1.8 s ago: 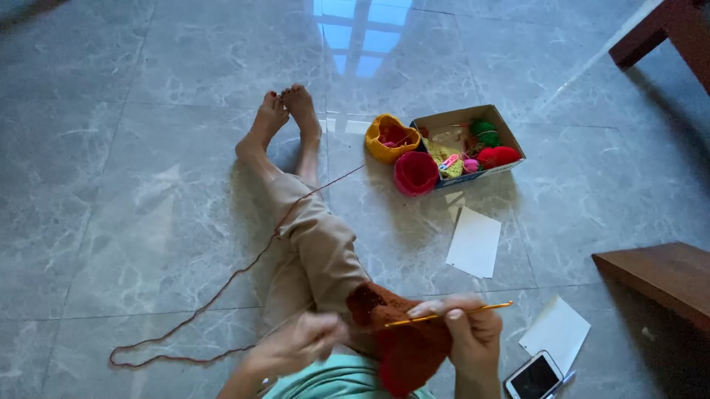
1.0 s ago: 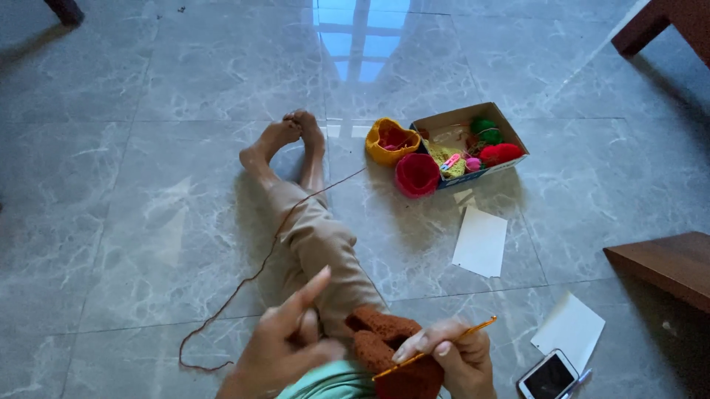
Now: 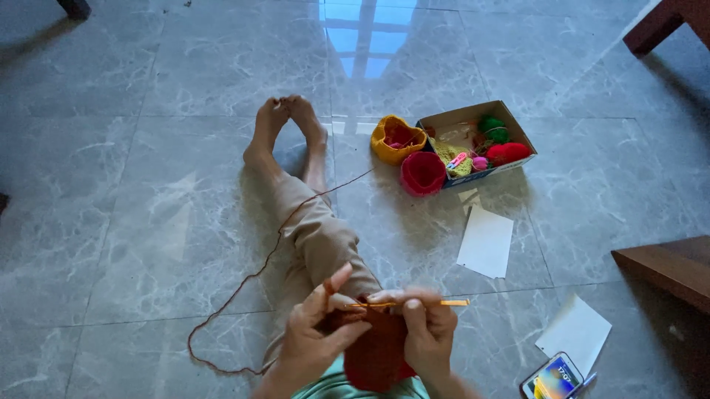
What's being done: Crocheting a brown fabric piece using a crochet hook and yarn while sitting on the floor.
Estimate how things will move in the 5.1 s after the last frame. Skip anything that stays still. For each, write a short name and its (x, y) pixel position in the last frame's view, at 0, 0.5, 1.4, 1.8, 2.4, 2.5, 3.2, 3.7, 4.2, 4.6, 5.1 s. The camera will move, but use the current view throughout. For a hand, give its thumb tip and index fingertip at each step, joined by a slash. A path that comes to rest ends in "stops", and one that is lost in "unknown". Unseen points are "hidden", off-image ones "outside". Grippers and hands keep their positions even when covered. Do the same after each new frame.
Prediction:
orange crochet hook: (408, 304) (405, 323) (407, 307) (401, 339) (404, 307) (408, 310) (390, 330) (427, 327) (395, 340) (389, 338) (416, 329)
left hand: (366, 331)/(348, 270) (351, 336)/(349, 290) (351, 337)/(350, 298) (347, 335)/(338, 294) (347, 334)/(352, 316) (347, 336)/(352, 318) (349, 330)/(346, 288) (351, 337)/(351, 331) (368, 337)/(325, 267) (355, 343)/(345, 275) (365, 335)/(342, 277)
right hand: (409, 303)/(396, 298) (411, 329)/(400, 319) (424, 299)/(406, 302) (386, 339)/(388, 330) (421, 297)/(404, 303) (426, 302)/(407, 307) (391, 348)/(385, 333) (443, 327)/(426, 325) (387, 348)/(380, 339) (396, 349)/(391, 339) (424, 336)/(411, 329)

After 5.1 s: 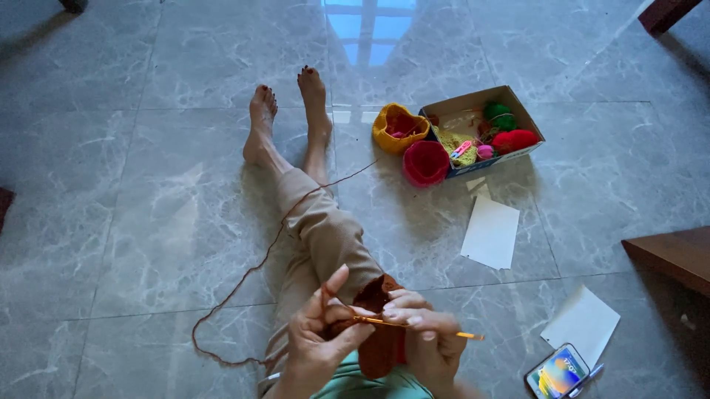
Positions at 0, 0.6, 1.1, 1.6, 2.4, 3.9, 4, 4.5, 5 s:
orange crochet hook: (419, 327) (414, 336) (412, 323) (413, 322) (418, 322) (412, 308) (411, 308) (418, 317) (417, 314)
brown crocheted piece: (376, 330) (371, 338) (377, 331) (378, 336) (375, 346) (383, 342) (385, 343) (392, 345) (393, 351)
left hand: (368, 331)/(345, 272) (343, 337)/(347, 279) (371, 341)/(365, 288) (375, 340)/(361, 273) (352, 347)/(370, 298) (346, 340)/(320, 326) (348, 325)/(340, 322) (266, 316)/(263, 363) (349, 391)/(380, 286)
right hand: (428, 334)/(414, 327) (413, 344)/(401, 335) (426, 322)/(411, 320) (422, 328)/(411, 320) (435, 318)/(419, 318) (429, 300)/(414, 302) (426, 297)/(412, 301) (434, 300)/(423, 305) (436, 299)/(422, 303)

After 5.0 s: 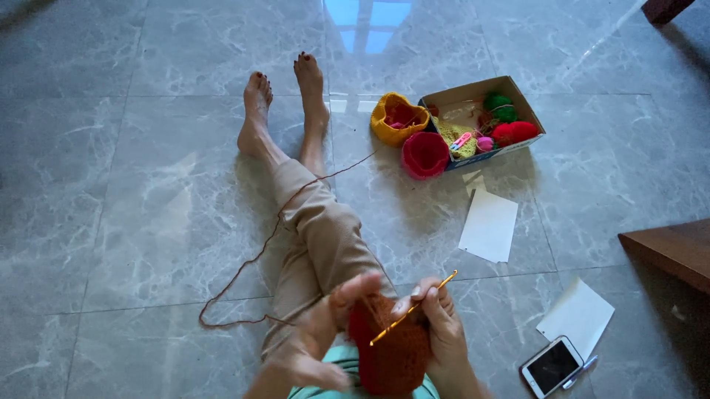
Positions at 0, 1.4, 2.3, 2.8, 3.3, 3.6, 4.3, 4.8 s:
orange crochet hook: (414, 308) (403, 335) (421, 329) (392, 328) (418, 316) (420, 314) (412, 327) (412, 329)
brown crocheted piece: (389, 345) (373, 325) (382, 327) (377, 318) (372, 324) (375, 321) (368, 329) (370, 332)
left hand: (347, 387)/(378, 281) (351, 324)/(339, 286) (369, 324)/(362, 293) (378, 332)/(321, 267) (348, 330)/(320, 253) (353, 327)/(330, 259) (346, 334)/(335, 258) (350, 350)/(355, 279)
right hand: (433, 293)/(419, 297) (399, 344)/(398, 337) (436, 337)/(421, 326) (375, 335)/(372, 321) (426, 317)/(412, 314) (435, 312)/(420, 313) (422, 336)/(409, 325) (428, 328)/(413, 326)

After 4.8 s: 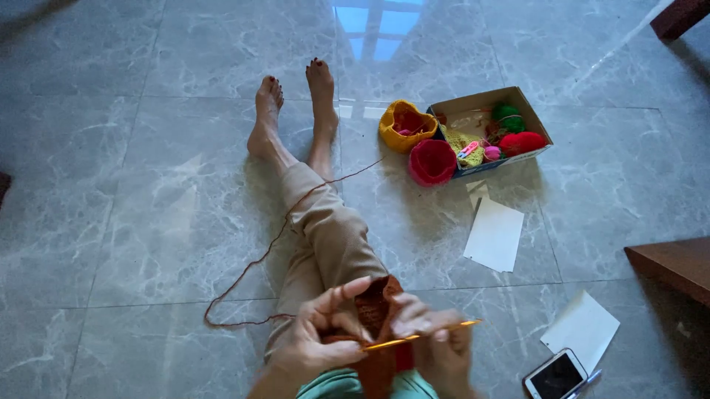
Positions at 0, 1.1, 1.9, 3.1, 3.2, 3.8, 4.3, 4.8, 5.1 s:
orange crochet hook: (422, 336) (417, 314) (422, 341) (432, 332) (430, 333) (411, 326) (423, 316) (418, 310) (405, 322)
brown crocheted piece: (378, 337) (384, 336) (386, 327) (378, 334) (379, 335) (384, 330) (377, 332) (387, 328) (382, 320)
left hand: (358, 354)/(365, 283) (348, 325)/(344, 269) (358, 337)/(359, 281) (351, 332)/(347, 285) (357, 329)/(349, 275) (367, 341)/(354, 268) (352, 343)/(359, 292) (348, 323)/(344, 280) (365, 330)/(357, 274)
right hand: (438, 336)/(422, 334) (433, 310)/(419, 309) (433, 353)/(422, 335) (450, 333)/(438, 330) (448, 336)/(433, 329) (425, 335)/(413, 323) (451, 308)/(432, 310) (429, 305)/(417, 306) (402, 325)/(398, 316)

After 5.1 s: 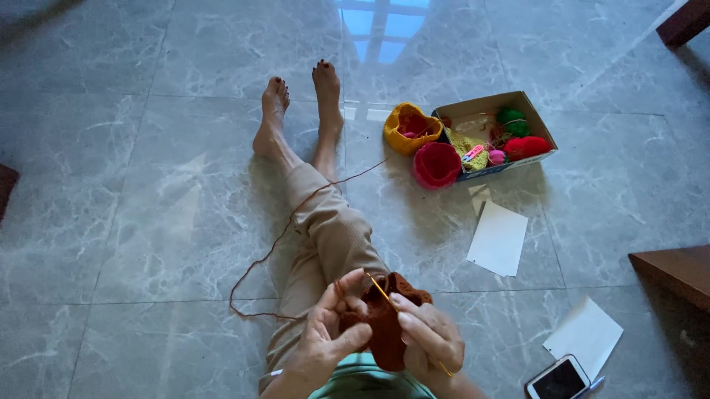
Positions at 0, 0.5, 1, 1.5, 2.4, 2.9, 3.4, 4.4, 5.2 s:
orange crochet hook: (409, 325) (422, 317) (436, 321) (422, 327) (425, 315) (423, 343) (438, 353) (417, 337) (417, 331)
brown crocheted piece: (386, 323) (388, 335) (404, 337) (395, 338) (392, 334) (385, 331) (409, 337) (389, 322) (385, 319)
brown yarn strand: (256, 263) (258, 263) (258, 263) (264, 257) (265, 257) (265, 254) (272, 206) (252, 183) (223, 214)
left hand: (369, 332)/(362, 276) (350, 321)/(323, 257) (269, 369)/(256, 372) (311, 305)/(339, 280) (368, 334)/(359, 274) (363, 327)/(353, 283) (377, 339)/(381, 292) (381, 329)/(371, 281) (367, 308)/(372, 292)
right hand: (406, 328)/(402, 319) (442, 314)/(424, 313) (462, 310)/(444, 312) (444, 312)/(427, 318) (449, 313)/(432, 311) (428, 348)/(423, 337) (448, 372)/(434, 347) (414, 341)/(410, 330) (417, 344)/(417, 331)

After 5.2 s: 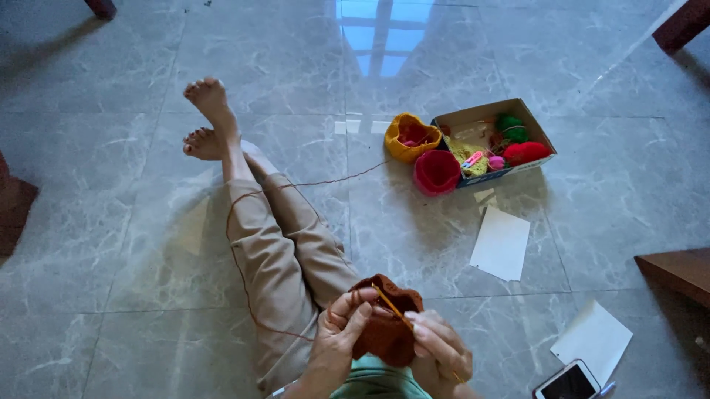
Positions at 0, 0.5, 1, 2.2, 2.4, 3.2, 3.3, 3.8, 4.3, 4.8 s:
orange crochet hook: (417, 334) (407, 363) (412, 363) (414, 342) (414, 341) (445, 342) (454, 337) (405, 344) (442, 333) (444, 334)
brown crocheted piece: (386, 323) (391, 338) (389, 336) (393, 331) (395, 322) (392, 326) (392, 327) (395, 322) (395, 320) (393, 327)
brown yarn strand: (230, 222) (254, 225) (257, 224) (280, 226) (282, 220) (290, 203) stops
left hand: (368, 312)/(374, 296) (353, 320)/(354, 273) (371, 383)/(367, 287) (389, 348)/(361, 278) (393, 345)/(372, 304) (368, 338)/(367, 302) (369, 337)/(370, 306) (386, 336)/(368, 292) (365, 329)/(350, 309) (372, 352)/(362, 270)
right hand: (417, 346)/(417, 334) (425, 386)/(416, 368) (421, 375)/(412, 361) (419, 357)/(416, 345) (405, 347)/(406, 337) (465, 350)/(450, 338) (473, 340)/(456, 332) (396, 349)/(398, 337) (447, 342)/(439, 330) (462, 336)/(445, 329)

